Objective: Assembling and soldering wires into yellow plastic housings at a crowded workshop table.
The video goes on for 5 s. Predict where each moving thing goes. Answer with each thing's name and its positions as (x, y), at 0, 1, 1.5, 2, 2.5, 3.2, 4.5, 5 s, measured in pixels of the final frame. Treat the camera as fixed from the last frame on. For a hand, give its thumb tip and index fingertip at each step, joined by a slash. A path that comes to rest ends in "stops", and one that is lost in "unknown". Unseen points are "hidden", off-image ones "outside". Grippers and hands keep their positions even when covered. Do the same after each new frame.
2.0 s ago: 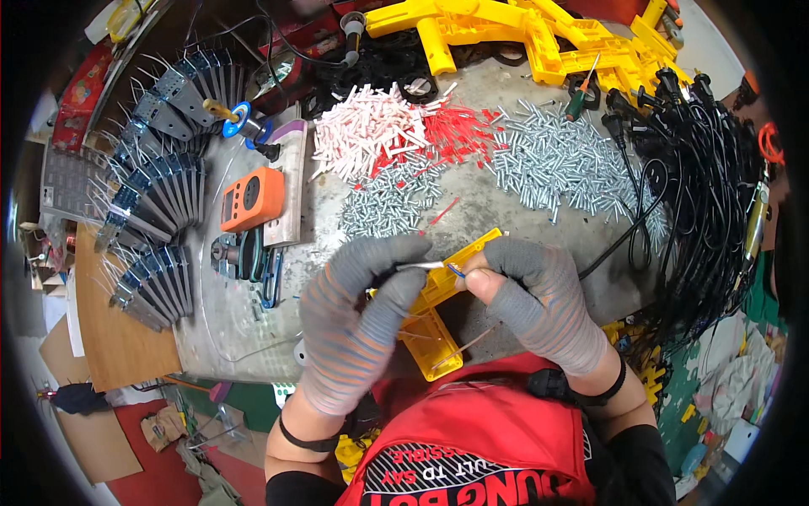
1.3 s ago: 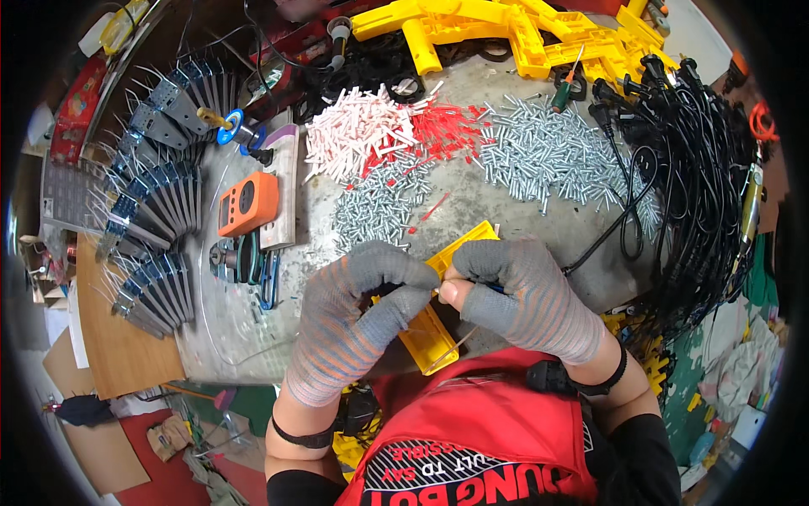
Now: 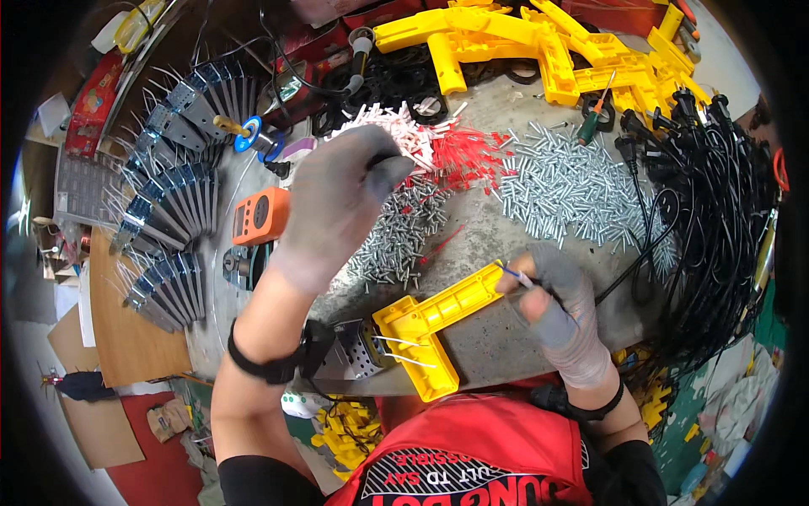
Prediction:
black power cord: (622, 276) (620, 290) (621, 292) (622, 286) (600, 305) (612, 301) (618, 293) (611, 301)
perforated metal heating plate with leads: (348, 350) (348, 350) (348, 350) (348, 350) (348, 350) (348, 350) (348, 350) (329, 357)
white insulating sleeve: (525, 281) (522, 277) (520, 285) (497, 293) hidden hidden hidden (518, 284)
white insulating sleeve: hidden (408, 250) (412, 262) (464, 298) hidden hidden hidden hidden
left hand: (401, 167)/(393, 162) (411, 258)/(412, 238) (415, 269)/(416, 255) (469, 325)/(461, 306) (429, 373)/(422, 364) (456, 371)/(455, 332) (361, 209)/(354, 207) (427, 317)/(426, 310)
right hand: (510, 285)/(511, 290) (475, 268)/(475, 265) (473, 280)/(471, 278) (499, 312)/(499, 304) (458, 374)/(463, 358) (482, 346)/(484, 342) (543, 295)/(530, 308) (454, 295)/(457, 290)

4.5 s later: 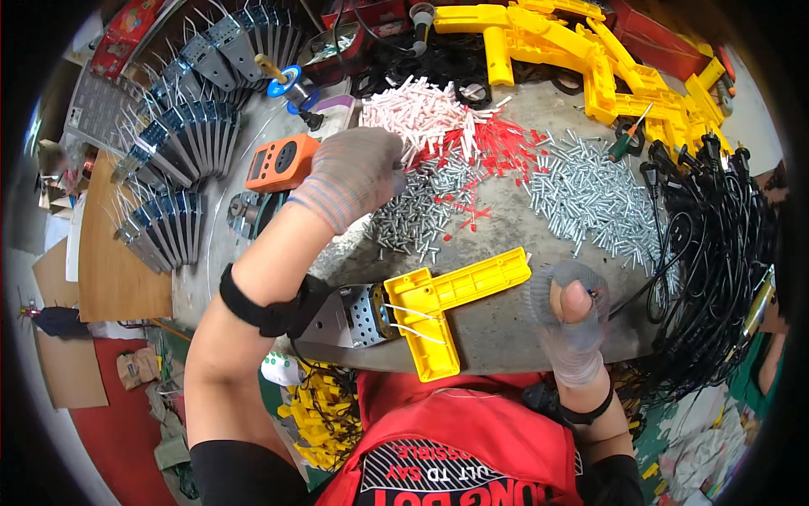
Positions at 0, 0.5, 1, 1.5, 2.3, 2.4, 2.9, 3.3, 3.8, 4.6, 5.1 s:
black power cord: (632, 299) (628, 304) (593, 308) (583, 311) (576, 311) (577, 312) (560, 316) (555, 316) (570, 313) (569, 320) (577, 308)
perforated metal heating plate with leads: (345, 316) (333, 317) (323, 318) (314, 319) (302, 327) (301, 327) (301, 324) (305, 321) (317, 312) (310, 316) (302, 320)
white insulating sleeve: hidden (544, 274) hidden hidden hidden hidden hidden hidden hidden hidden (460, 365)
thin red sleeve: hidden (489, 249) (382, 304) (389, 314) (399, 326) (399, 324) (393, 320) (408, 338) (405, 340) (400, 342) (396, 296)
thin red sleeve: hidden (511, 249) (377, 306) (386, 309) (397, 313) (399, 314) (399, 315) hidden hidden hidden (392, 337)
left hand: (387, 176)/(379, 173) (455, 286)/(452, 281) (384, 315)/(387, 301) (412, 322)/(415, 308) (406, 328)/(408, 317) (409, 327)/(411, 315) (411, 332)/(411, 318) (406, 335)/(411, 319) (404, 335)/(405, 327) (406, 345)/(409, 334) (394, 314)/(398, 289)
right hand: (564, 288)/(546, 300) (482, 271)/(482, 268) (449, 337)/(470, 331) (458, 344)/(452, 328) (461, 304)/(460, 299) (460, 306)/(461, 294) (432, 325)/(435, 310) (429, 316)/(446, 334) (434, 341)/(447, 336) (439, 349)/(446, 332) (446, 323)/(465, 302)

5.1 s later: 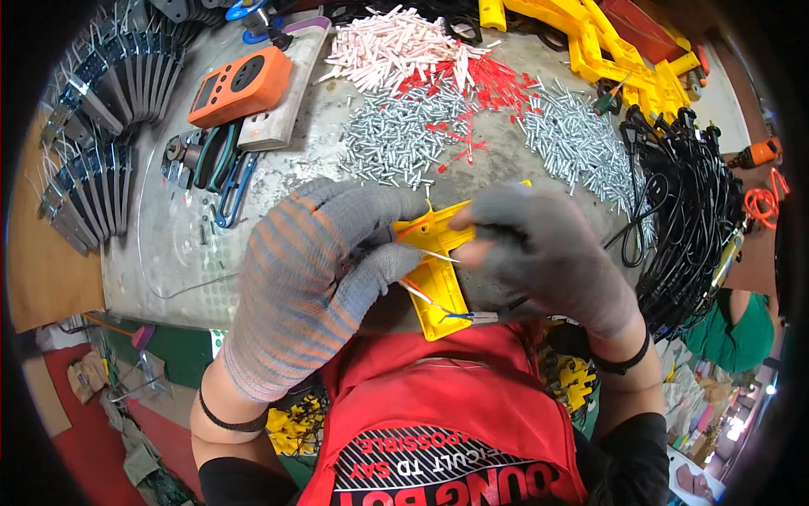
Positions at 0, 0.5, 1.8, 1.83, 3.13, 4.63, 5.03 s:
black power cord: (617, 237) (617, 237) (604, 249) (603, 249) hidden (575, 276) (575, 276)
perforated metal heating plate with leads: (270, 279) (260, 286) (266, 290) (264, 290) (300, 275) (326, 275) (326, 275)
thin red sleeve: (407, 230) hidden hidden hidden hidden (385, 260) (385, 260)
left hand: (405, 254)/(410, 221) (410, 234)/(409, 221) (429, 263)/(420, 249) (428, 263)/(420, 249) (445, 274)/(463, 266) (295, 237)/(293, 219) (292, 238)/(295, 223)
right hand: (460, 265)/(472, 242) (465, 260)/(451, 241) (452, 256)/(451, 249) (451, 256)/(449, 249) (477, 245)/(484, 246) outside unknown

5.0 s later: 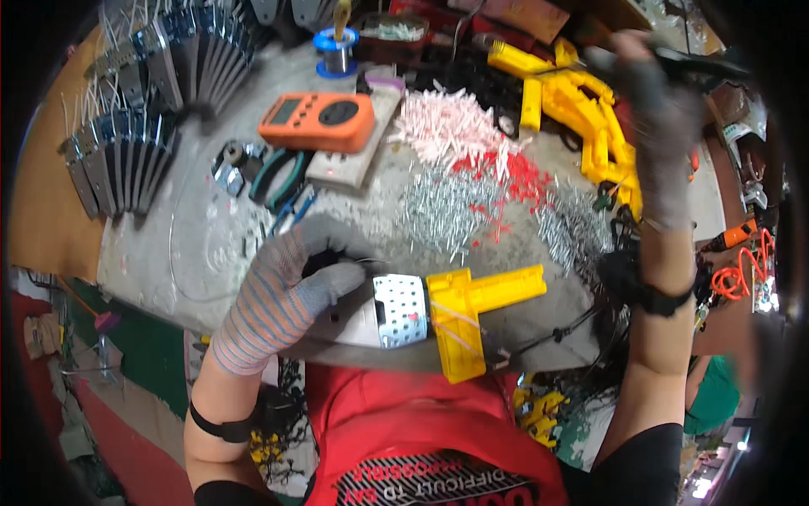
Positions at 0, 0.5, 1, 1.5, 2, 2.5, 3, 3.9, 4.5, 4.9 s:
black power cord: (571, 325) (571, 325) (571, 325) (571, 325) (571, 325) (571, 325) (571, 325) (571, 325) (595, 311) (591, 310)
white insulating sleeve: (503, 353) (503, 353) (503, 353) (503, 353) (503, 353) (503, 353) (503, 353) (503, 353) (501, 328) (513, 316)
white insulating sleeve: (501, 364) (501, 364) (501, 364) (501, 364) (501, 364) (501, 364) (501, 364) (494, 347) (490, 335) (461, 328)
soldering iron: (626, 63) (598, 280) (592, 286) (605, 296) (584, 320) (585, 314) (596, 313) (509, 52) hidden hidden
thin solder wire: (183, 296) (192, 304) (201, 308) (186, 310) (207, 316) (212, 317) (171, 278) stops
left hand: (365, 276)/(363, 263) (431, 311)/(467, 304) (442, 312)/(468, 308) (416, 319)/(438, 309) (426, 348)/(453, 336) (443, 343)/(462, 335) (357, 285)/(363, 269) (457, 350)/(467, 339) (453, 340)/(459, 321) (435, 330)/(445, 312)
right hand: (627, 51)/(618, 36) (617, 242)/(589, 258) (613, 248)/(582, 269) (625, 257)/(594, 271) (600, 287)/(573, 291) (601, 277)/(571, 284) (605, 275)/(577, 284) (506, 60)/(506, 53) (493, 347)/(492, 352) (471, 343)/(481, 330)

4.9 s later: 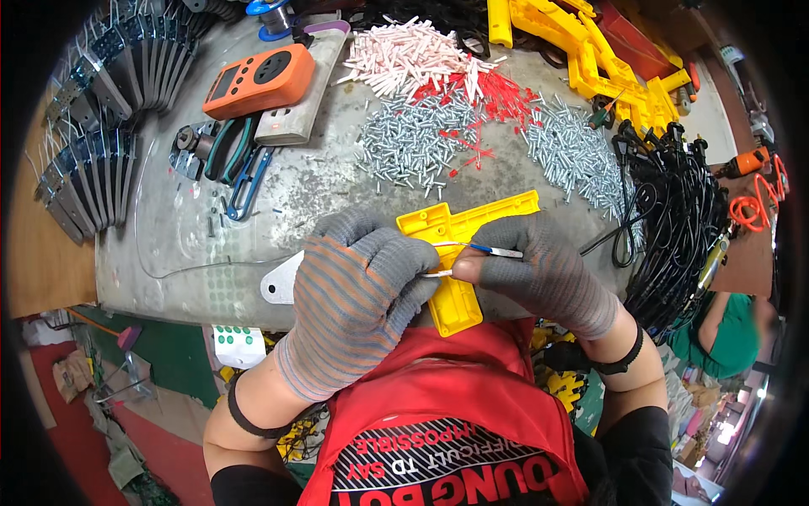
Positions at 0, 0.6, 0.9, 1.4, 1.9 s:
white insulating sleeve: (506, 253) (466, 249) (451, 248) (440, 248) (429, 283)
white insulating sleeve: (440, 273) (458, 269) stops
thin red sleeve: hidden (444, 250) (425, 252) hidden hidden
left hand: (415, 279)/(418, 257) (435, 263)/(428, 251) (427, 263)/(419, 250) (421, 259)/(413, 250) (406, 296)/(406, 281)
right hand: (459, 290)/(472, 273) (480, 250)/(488, 256) (479, 244)/(489, 254) (465, 246)/(468, 254) (451, 303)/(456, 288)

